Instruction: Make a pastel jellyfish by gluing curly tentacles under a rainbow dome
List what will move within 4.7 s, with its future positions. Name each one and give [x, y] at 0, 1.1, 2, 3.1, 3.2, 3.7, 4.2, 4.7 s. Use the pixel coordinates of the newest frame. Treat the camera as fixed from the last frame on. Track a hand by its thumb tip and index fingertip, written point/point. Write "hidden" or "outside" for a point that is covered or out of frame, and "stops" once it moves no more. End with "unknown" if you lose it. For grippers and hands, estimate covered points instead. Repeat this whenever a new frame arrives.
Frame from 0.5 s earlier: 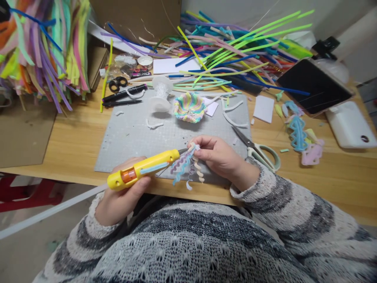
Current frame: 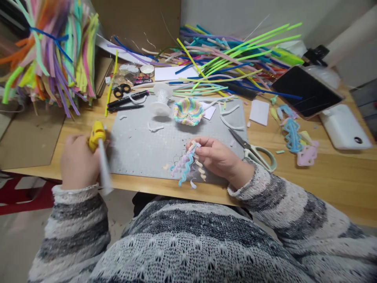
bunch of curly pastel pipe-cleaner tentacles: [187, 164] [188, 165] [186, 169] [186, 170] [186, 170] [184, 176] stops
right hand: [194, 151]/[190, 147] [190, 156]/[189, 151] [187, 162]/[187, 157] [188, 160]/[187, 157] [188, 161]/[187, 157] [188, 167]/[187, 162] stops

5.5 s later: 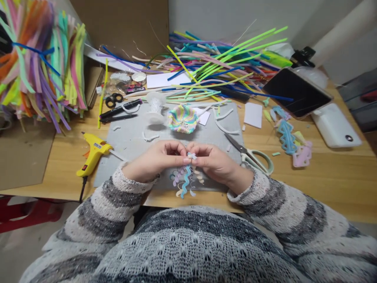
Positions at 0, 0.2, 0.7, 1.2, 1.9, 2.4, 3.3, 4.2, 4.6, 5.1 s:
bunch of curly pastel pipe-cleaner tentacles: [187, 175] [186, 175] [185, 176] [186, 175] [191, 168] [190, 169] [192, 179] [187, 162] [185, 163] [185, 165]
left hand: [194, 161]/[186, 161] [192, 162]/[186, 161] [191, 163]/[186, 163] [190, 161]/[187, 159] [193, 165]/[190, 158] [193, 165]/[195, 161] [191, 174]/[190, 169] [193, 161]/[195, 161] [189, 162]/[192, 162] [191, 163]/[193, 165]
right hand: [190, 163]/[189, 159] [190, 164]/[189, 159] [189, 166]/[190, 161] [190, 162]/[189, 159] [191, 164]/[196, 160] [193, 164]/[198, 156] [208, 178]/[195, 171] [201, 165]/[199, 162] [195, 167]/[192, 161] [194, 170]/[191, 161]

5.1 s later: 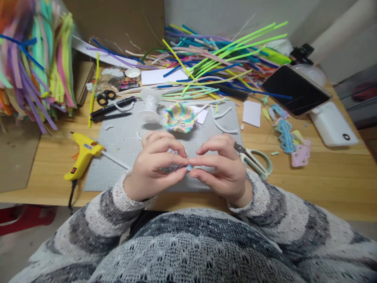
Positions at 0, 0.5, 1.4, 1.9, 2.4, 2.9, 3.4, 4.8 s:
bunch of curly pastel pipe-cleaner tentacles: [181, 167] [183, 170] [183, 165] [182, 166] [183, 166] [181, 160] [186, 175] [178, 167]
left hand: [188, 165]/[190, 167] [188, 167]/[190, 170] [185, 162]/[181, 166] [186, 164]/[182, 168] [186, 164]/[183, 168] [184, 158]/[187, 158] [189, 166]/[187, 167] [183, 149]/[185, 147]
right hand: [191, 173]/[188, 163] [190, 177]/[189, 167] [190, 168]/[192, 161] [188, 168]/[189, 162] [186, 169]/[188, 163] [204, 167]/[195, 153] [203, 173]/[184, 165] [212, 141]/[204, 128]

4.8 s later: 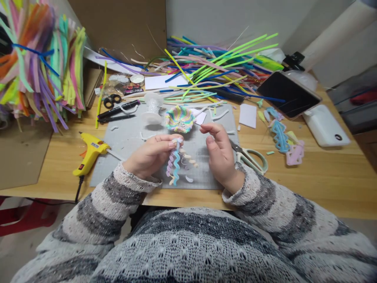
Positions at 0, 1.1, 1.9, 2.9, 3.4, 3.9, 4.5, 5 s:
bunch of curly pastel pipe-cleaner tentacles: [178, 161] [175, 160] [171, 160] [165, 168] [159, 169] [157, 170] [159, 169] [161, 170]
left hand: [182, 145]/[184, 144] [173, 158]/[172, 156] [166, 160]/[165, 153] [158, 162]/[158, 152] [152, 164]/[154, 152] [147, 165]/[149, 153] [134, 157]/[134, 149] [155, 172]/[150, 156]
right hand: [209, 138]/[202, 127] [206, 137]/[202, 128] [202, 141]/[198, 132] [176, 161]/[172, 152] [167, 166]/[168, 163] [167, 165]/[169, 165] [167, 165]/[170, 165] [169, 163]/[169, 160]

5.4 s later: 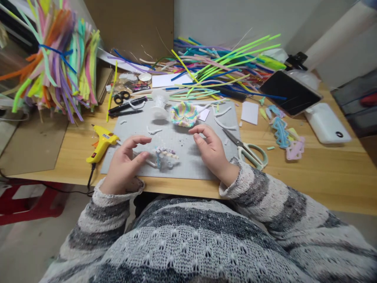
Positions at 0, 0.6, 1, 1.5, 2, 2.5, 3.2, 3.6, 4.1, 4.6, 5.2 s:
bunch of curly pastel pipe-cleaner tentacles: [166, 158] [166, 158] [166, 158] [166, 158] [166, 158] [166, 159] [161, 156] [173, 150] [169, 145] [169, 145] [173, 144]
left hand: [149, 150]/[149, 141] [184, 182]/[179, 203] [184, 184]/[180, 202] [181, 192]/[177, 209] [150, 156]/[145, 144] [163, 152]/[159, 146] [159, 131]/[162, 136] [173, 143]/[173, 141] [165, 134]/[159, 131] [167, 134]/[161, 131] [171, 138]/[164, 134]
right hand: [195, 135]/[190, 135] [187, 195]/[187, 189] [186, 189]/[184, 187] [187, 188]/[186, 190] [202, 136]/[211, 122] [200, 139]/[206, 125] [201, 135]/[206, 124] [200, 135]/[204, 125] [181, 155]/[184, 148] [183, 151]/[184, 150] [185, 150]/[185, 149]

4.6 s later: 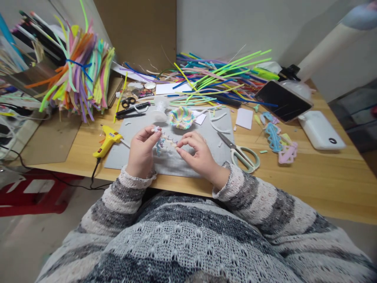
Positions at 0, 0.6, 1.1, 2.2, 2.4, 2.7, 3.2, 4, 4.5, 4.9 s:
bunch of curly pastel pipe-cleaner tentacles: [164, 143] [168, 142] [170, 144] [173, 144] [173, 144] [173, 147] [173, 148] [175, 146] [177, 148] [176, 150]
left hand: [162, 132]/[158, 130] [166, 136]/[160, 133] [170, 143]/[166, 133] [170, 146]/[170, 148] [169, 146]/[169, 149] [169, 146]/[169, 149] [168, 145]/[167, 149] [172, 152]/[175, 151] [166, 157]/[173, 155] [155, 149]/[156, 145]
right hand: [177, 149]/[178, 149] [178, 148]/[179, 147] [180, 147]/[181, 148] [179, 150]/[180, 150] [180, 150]/[181, 151] [180, 149]/[181, 152] [180, 149]/[181, 152] [194, 136]/[191, 136] [191, 137]/[188, 138] [194, 133]/[192, 132]

